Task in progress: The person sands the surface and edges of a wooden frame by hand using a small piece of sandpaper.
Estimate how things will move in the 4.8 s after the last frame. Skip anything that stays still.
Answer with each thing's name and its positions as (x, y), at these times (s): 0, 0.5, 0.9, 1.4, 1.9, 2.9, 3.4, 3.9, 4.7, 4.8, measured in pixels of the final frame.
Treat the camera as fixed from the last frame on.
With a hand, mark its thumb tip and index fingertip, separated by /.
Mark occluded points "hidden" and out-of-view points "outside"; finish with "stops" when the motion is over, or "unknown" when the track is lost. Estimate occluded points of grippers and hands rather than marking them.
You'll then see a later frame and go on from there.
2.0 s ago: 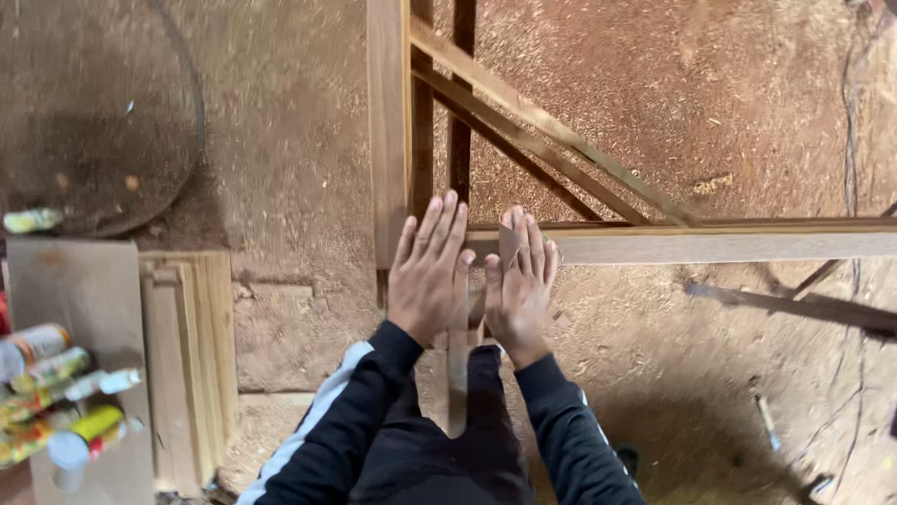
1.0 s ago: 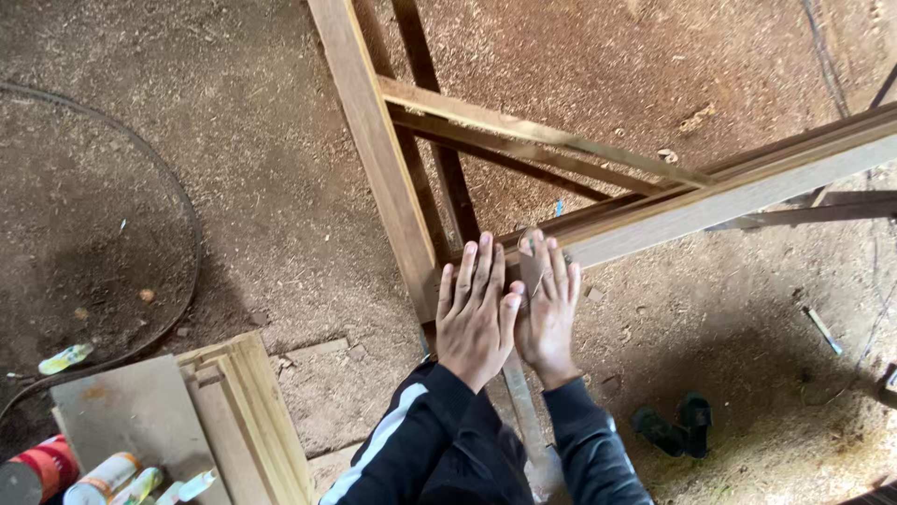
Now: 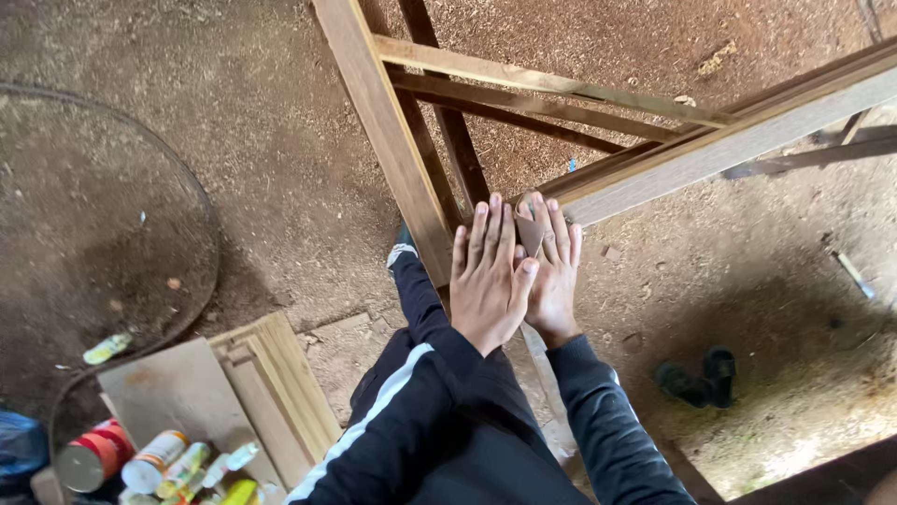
small folded piece of sandpaper: (530, 226) (533, 222) (515, 232) (462, 259) (457, 228) (391, 127) outside outside outside outside
left hand: (532, 260)/(502, 206) (489, 257)/(491, 203) (479, 260)/(489, 206) (452, 233)/(482, 198) (406, 181)/(451, 153) (328, 54)/outside outside outside outside outside
right hand: (521, 249)/(528, 206) (516, 242)/(533, 202) (492, 248)/(520, 210) (432, 272)/(466, 233) (417, 232)/(464, 217) (353, 141)/(392, 99) outside outside outside outside

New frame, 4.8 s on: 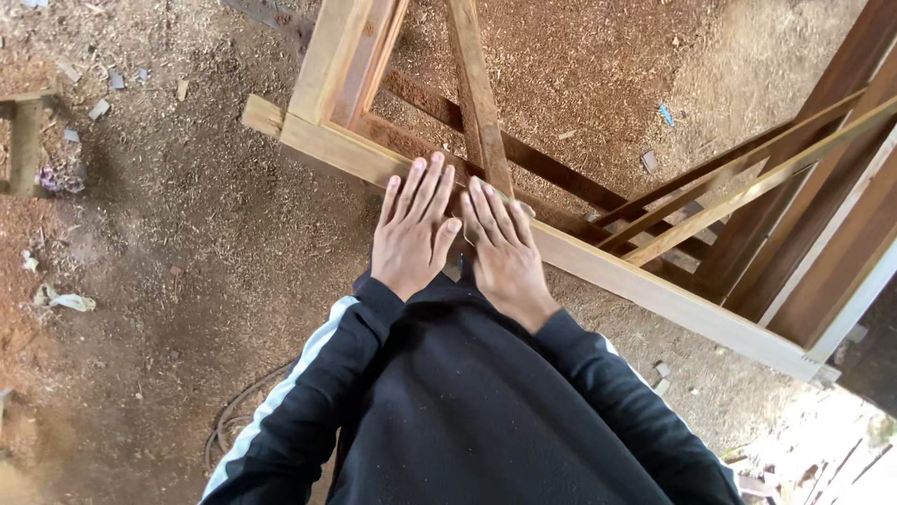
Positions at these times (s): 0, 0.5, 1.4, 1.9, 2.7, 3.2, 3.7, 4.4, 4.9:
small folded piece of sandpaper: (491, 217) (443, 204) (403, 180) (323, 145) (295, 148) (306, 93) (280, 102) (279, 78) (308, 71)
left hand: (455, 219)/(448, 166) (375, 190)/(369, 134) (313, 160)/(298, 103) (245, 148)/(254, 84) (257, 95)/(289, 44) (283, 41)/(331, 1) (298, 44)/(353, 21) outside outside
right hand: (476, 250)/(471, 197) (428, 235)/(429, 183) (376, 212)/(373, 157) (295, 159)/(307, 113) (274, 169)/(278, 111) (251, 97)/(304, 59) (229, 90)/(292, 76) (244, 61)/(301, 67) (287, 35)/(332, 76)

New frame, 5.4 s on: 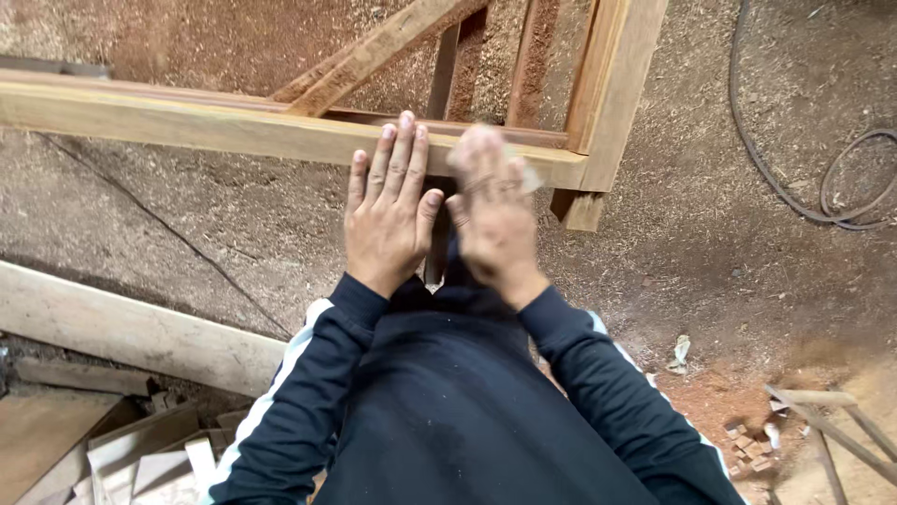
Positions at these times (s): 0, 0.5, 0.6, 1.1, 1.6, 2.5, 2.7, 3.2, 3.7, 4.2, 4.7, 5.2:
small folded piece of sandpaper: (498, 164) (415, 151) (449, 153) (421, 146) (374, 151) (222, 104) (209, 112) (274, 112) (337, 136) (216, 125) (129, 117) (115, 107)
left hand: (439, 191)/(417, 129) (339, 176)/(324, 105) (319, 180)/(307, 107) (293, 176)/(295, 110) (250, 168)/(239, 104) (122, 132)/(100, 59) (118, 128)/(105, 57) (99, 118)/(102, 62) (63, 129)/(64, 67) (22, 128)/(4, 57) outside outside
right hand: (453, 197)/(465, 144) (400, 186)/(409, 130) (415, 170)/(441, 126) (394, 156)/(424, 111) (334, 167)/(370, 116) (189, 122)/(217, 67) (179, 137)/(193, 83) (261, 139)/(276, 81) (298, 148)/(321, 100) (192, 142)/(188, 93) (112, 148)/(103, 99) (101, 131)/(78, 76)

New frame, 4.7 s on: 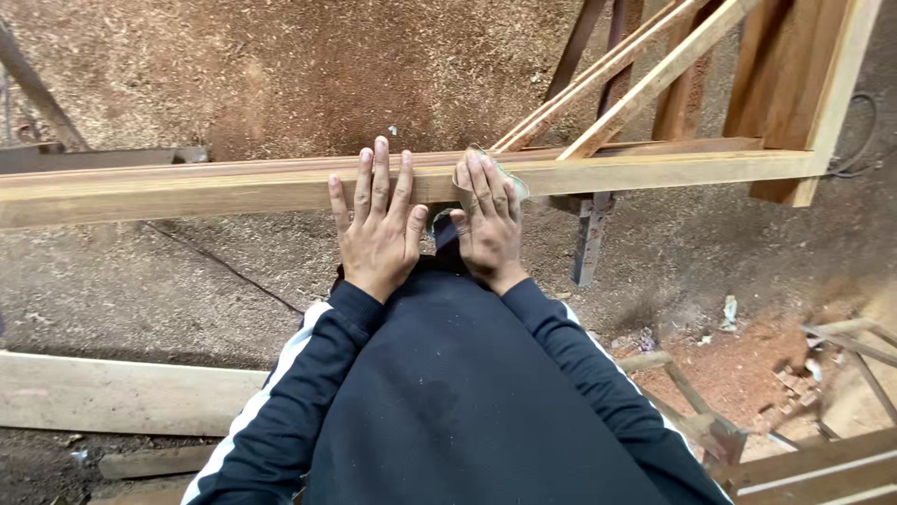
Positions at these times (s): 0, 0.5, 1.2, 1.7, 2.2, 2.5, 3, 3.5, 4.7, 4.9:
small folded piece of sandpaper: (489, 178) (514, 171) (452, 183) (482, 168) (485, 182) (409, 187) (440, 182) (433, 192) (335, 174) (304, 173)
left hand: (424, 205)/(406, 155) (419, 209)/(402, 153) (392, 210)/(363, 155) (391, 229)/(351, 159) (351, 241)/(320, 169) (328, 248)/(301, 177) (331, 244)/(302, 176) (330, 243)/(303, 176) (255, 236)/(202, 159) (239, 235)/(182, 159)
right hand: (464, 206)/(472, 168) (481, 192)/(491, 153) (425, 212)/(430, 169) (452, 209)/(456, 184) (450, 197)/(459, 155) (398, 211)/(392, 166) (413, 195)/(421, 157) (406, 210)/(403, 170) (300, 205)/(307, 161) (269, 204)/(279, 152)

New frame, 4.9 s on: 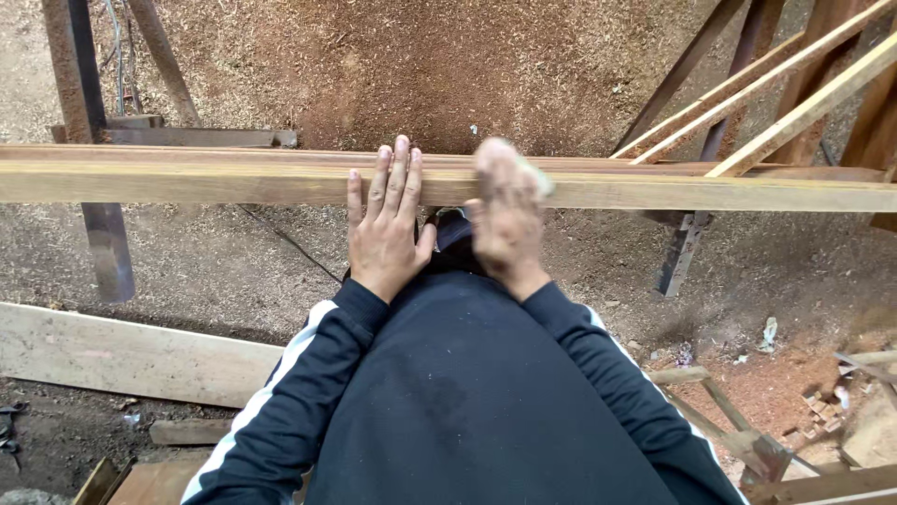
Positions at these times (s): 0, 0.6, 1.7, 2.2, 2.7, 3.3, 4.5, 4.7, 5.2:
small folded piece of sandpaper: (512, 174) (476, 175) (446, 174) (402, 182) (395, 184) (409, 169) (328, 175) (335, 185) (346, 183)
left hand: (432, 225)/(415, 152) (437, 232)/(435, 162) (386, 226)/(369, 157) (363, 230)/(350, 160) (315, 234)/(294, 161) (313, 230)/(284, 158) (310, 221)/(293, 155) (309, 225)/(292, 155) (305, 224)/(285, 155)
right hand: (474, 199)/(489, 152) (442, 206)/(454, 158) (414, 206)/(419, 160) (368, 216)/(380, 169) (354, 203)/(368, 159) (363, 200)/(376, 155) (296, 187)/(314, 135) (313, 198)/(325, 148) (325, 201)/(336, 157)

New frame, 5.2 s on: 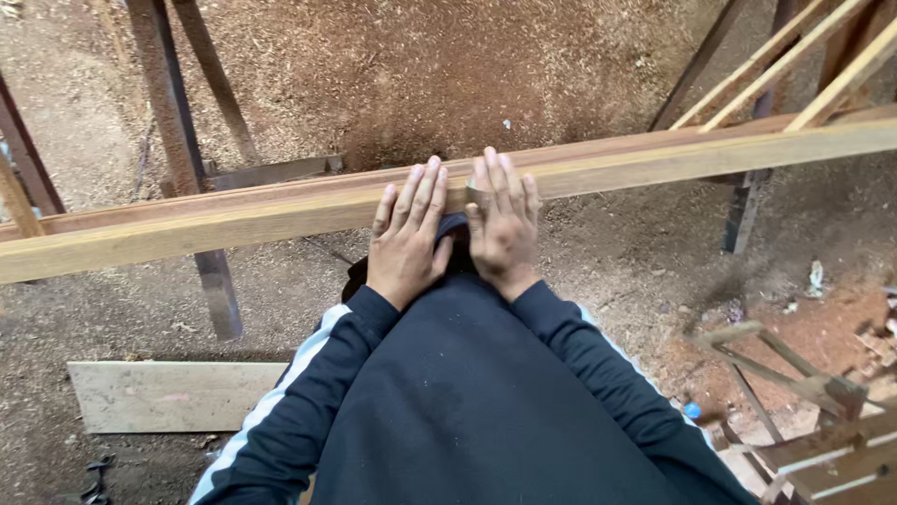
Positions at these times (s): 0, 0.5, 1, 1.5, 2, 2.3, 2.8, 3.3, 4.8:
small folded piece of sandpaper: (488, 189) (481, 193) (498, 188) (460, 197) (369, 199) (325, 202) (311, 210) (364, 203) (366, 198)
left hand: (451, 234)/(440, 172) (454, 232)/(440, 170) (448, 236)/(435, 171) (426, 240)/(384, 182) (353, 253)/(300, 192) (305, 242)/(271, 191) (298, 249)/(255, 184) (301, 255)/(255, 180) (310, 239)/(284, 183)
right hand: (469, 210)/(475, 167) (470, 210)/(474, 165) (476, 201)/(480, 157) (432, 220)/(428, 173) (339, 228)/(328, 177) (297, 236)/(289, 183) (277, 239)/(271, 187) (329, 224)/(330, 174) (338, 219)/(350, 171)

